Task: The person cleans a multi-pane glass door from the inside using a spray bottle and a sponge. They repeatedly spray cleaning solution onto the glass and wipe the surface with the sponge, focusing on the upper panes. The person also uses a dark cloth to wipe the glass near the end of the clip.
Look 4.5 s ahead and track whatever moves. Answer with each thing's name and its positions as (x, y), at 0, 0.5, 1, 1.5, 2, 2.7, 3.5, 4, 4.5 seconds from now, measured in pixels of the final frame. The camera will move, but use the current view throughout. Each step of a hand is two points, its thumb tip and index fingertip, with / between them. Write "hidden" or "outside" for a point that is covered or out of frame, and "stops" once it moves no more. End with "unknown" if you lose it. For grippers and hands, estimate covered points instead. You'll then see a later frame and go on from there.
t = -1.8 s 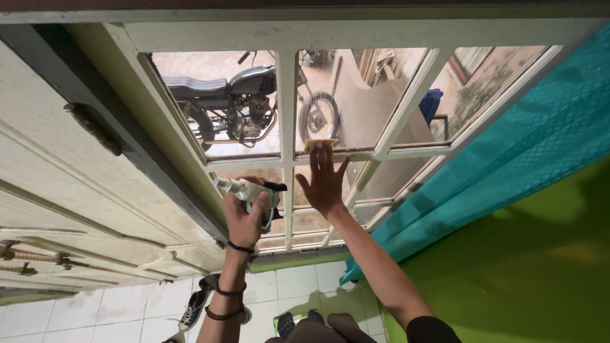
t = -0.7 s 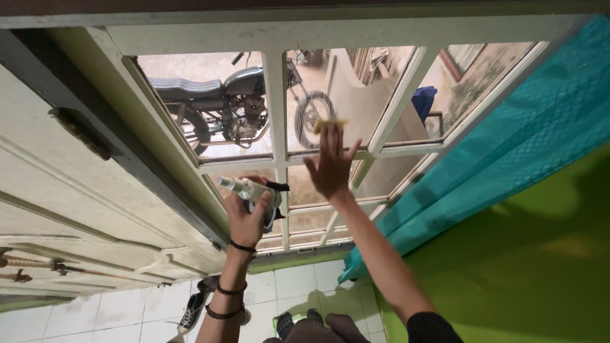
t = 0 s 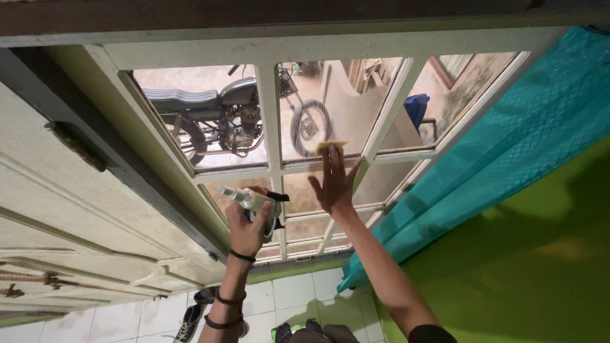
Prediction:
clear spray bottle: (259, 204) (257, 199) (274, 168) (280, 150) (280, 153) (261, 161) (249, 169) (244, 171) (251, 170)
yellow sponge: (332, 147) (355, 80) (351, 133) (370, 76) (353, 141) (369, 65) (385, 65) (294, 68) (368, 73)
left hand: (268, 202)/(265, 192) (268, 198)/(264, 190) (288, 169)/(282, 161) (293, 152)/(284, 143) (294, 156)/(285, 149) (273, 161)/(267, 152) (262, 168)/(257, 160) (257, 170)/(253, 162) (264, 171)/(261, 162)
right hand: (309, 175)/(326, 148) (325, 121)/(349, 84) (324, 162)/(345, 133) (337, 117)/(365, 80) (330, 170)/(349, 143) (332, 108)/(361, 71) (345, 104)/(380, 68) (266, 122)/(286, 77) (326, 111)/(361, 79)

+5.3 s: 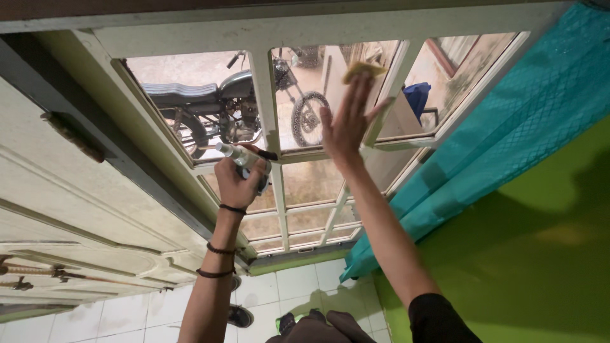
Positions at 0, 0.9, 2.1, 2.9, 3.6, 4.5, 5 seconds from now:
clear spray bottle: (248, 160) (247, 163) (245, 165) (248, 167) (240, 170) (235, 177) (238, 178)
yellow sponge: (363, 71) (332, 86) (342, 99) (345, 112) (312, 123) (296, 138) (342, 134)
left hand: (260, 160)/(257, 152) (261, 164)/(256, 154) (257, 165)/(254, 156) (260, 169)/(256, 159) (253, 170)/(248, 161) (248, 176)/(243, 168) (250, 176)/(247, 168)
right hand: (326, 109)/(360, 76) (301, 120)/(325, 88) (314, 131)/(337, 99) (318, 137)/(342, 110) (288, 153)/(310, 125) (272, 169)/(290, 139) (312, 155)/(345, 132)

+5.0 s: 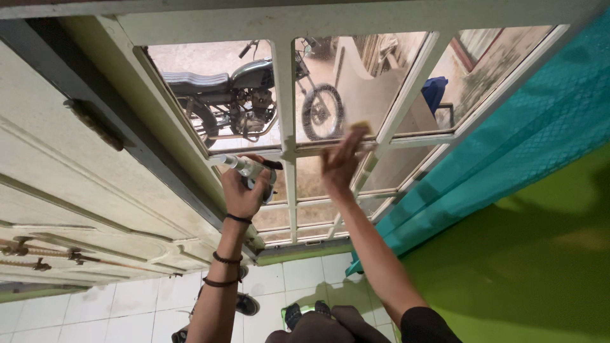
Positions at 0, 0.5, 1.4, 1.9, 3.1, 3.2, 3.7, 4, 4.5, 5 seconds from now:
yellow sponge: (359, 131) (344, 135) (314, 58) (306, 139) (307, 133) (306, 143) (308, 55) (306, 112) (308, 129) (319, 83)
right hand: (327, 151)/(362, 128) (316, 155)/(342, 132) (282, 108)/(302, 68) (286, 170)/(298, 138) (289, 167)/(299, 135) (290, 173)/(299, 142) (282, 106)/(297, 67) (286, 145)/(298, 114) (288, 159)/(301, 127) (297, 122)/(312, 88)

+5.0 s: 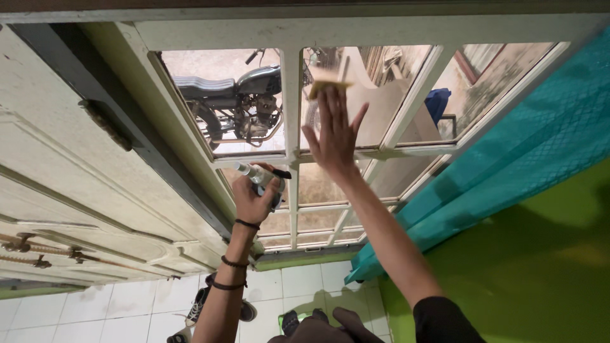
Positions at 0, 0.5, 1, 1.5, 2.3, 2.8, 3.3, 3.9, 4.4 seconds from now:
clear spray bottle: (265, 179) (265, 178) (269, 181) (271, 180) (274, 181) (276, 181) (281, 183) (284, 182) (290, 183)
yellow sponge: (329, 89) (326, 137) (342, 84) (337, 130) (347, 142) (376, 62) (357, 140) (395, 54) (366, 144)
left hand: (275, 180)/(271, 171) (277, 179)/(272, 170) (279, 180)/(276, 172) (283, 180)/(278, 171) (284, 182)/(282, 174) (288, 181)/(284, 173) (292, 183)/(287, 175) (294, 183)/(291, 174) (300, 184)/(296, 175)
right hand: (306, 125)/(322, 93) (307, 164)/(318, 136) (319, 119)/(336, 84) (313, 158)/(332, 129) (324, 168)/(344, 142) (344, 107)/(371, 70) (337, 168)/(353, 142) (359, 99)/(389, 61) (343, 170)/(364, 145)

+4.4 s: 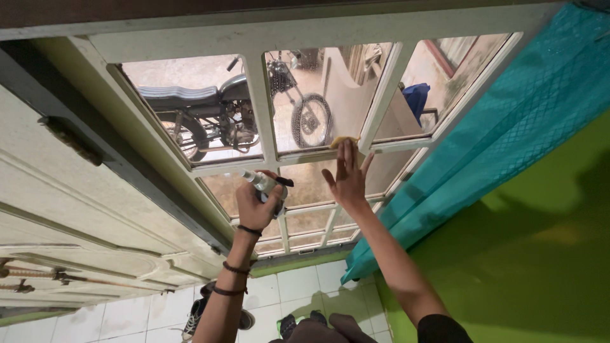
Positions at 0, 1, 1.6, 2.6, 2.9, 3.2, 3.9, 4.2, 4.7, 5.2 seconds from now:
clear spray bottle: (268, 187) (275, 184) (274, 186) (260, 187) (256, 190) (258, 191) (241, 197) (247, 192) (257, 191) (255, 188)
yellow sponge: (344, 142) (355, 121) (369, 63) (318, 52) (284, 66) (301, 123) (366, 70) (289, 67) (303, 65) (299, 65)
left hand: (278, 186)/(274, 178) (285, 184)/(281, 176) (284, 187)/(280, 178) (270, 188)/(266, 180) (265, 190)/(261, 181) (268, 190)/(264, 182) (253, 196)/(247, 187) (258, 192)/(254, 183) (267, 190)/(263, 181) (265, 188)/(261, 178)
right hand: (324, 169)/(342, 143) (327, 150)/(352, 121) (326, 103)/(363, 73) (278, 93)/(310, 58) (259, 114)/(278, 74) (283, 158)/(295, 124) (324, 97)/(366, 72) (257, 120)/(281, 77) (265, 111)/(286, 71) (263, 109)/(284, 68)

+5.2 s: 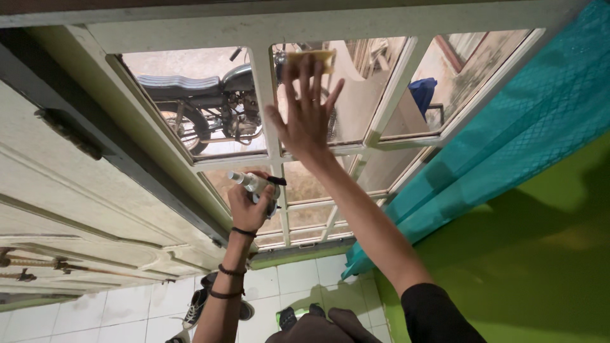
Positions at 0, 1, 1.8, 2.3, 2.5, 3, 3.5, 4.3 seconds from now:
clear spray bottle: (259, 187) (257, 186) (258, 186) (253, 188) (248, 189) (246, 190) stops
yellow sponge: (309, 62) (374, 61) (331, 75) (315, 87) (336, 48) (294, 68) (296, 59) (284, 103)
left hand: (270, 187)/(265, 176) (268, 185)/(264, 177) (270, 186)/(265, 177) (264, 189)/(261, 179) (260, 188)/(256, 178) (257, 190)/(252, 179) (256, 190)/(251, 180) (255, 193)/(250, 184)
right hand: (271, 106)/(293, 64) (364, 76)/(369, 60) (327, 83)/(331, 78) (316, 95)/(315, 87) (333, 68)/(331, 59) (300, 84)/(295, 78) (299, 71)/(298, 61) (288, 109)/(282, 102)

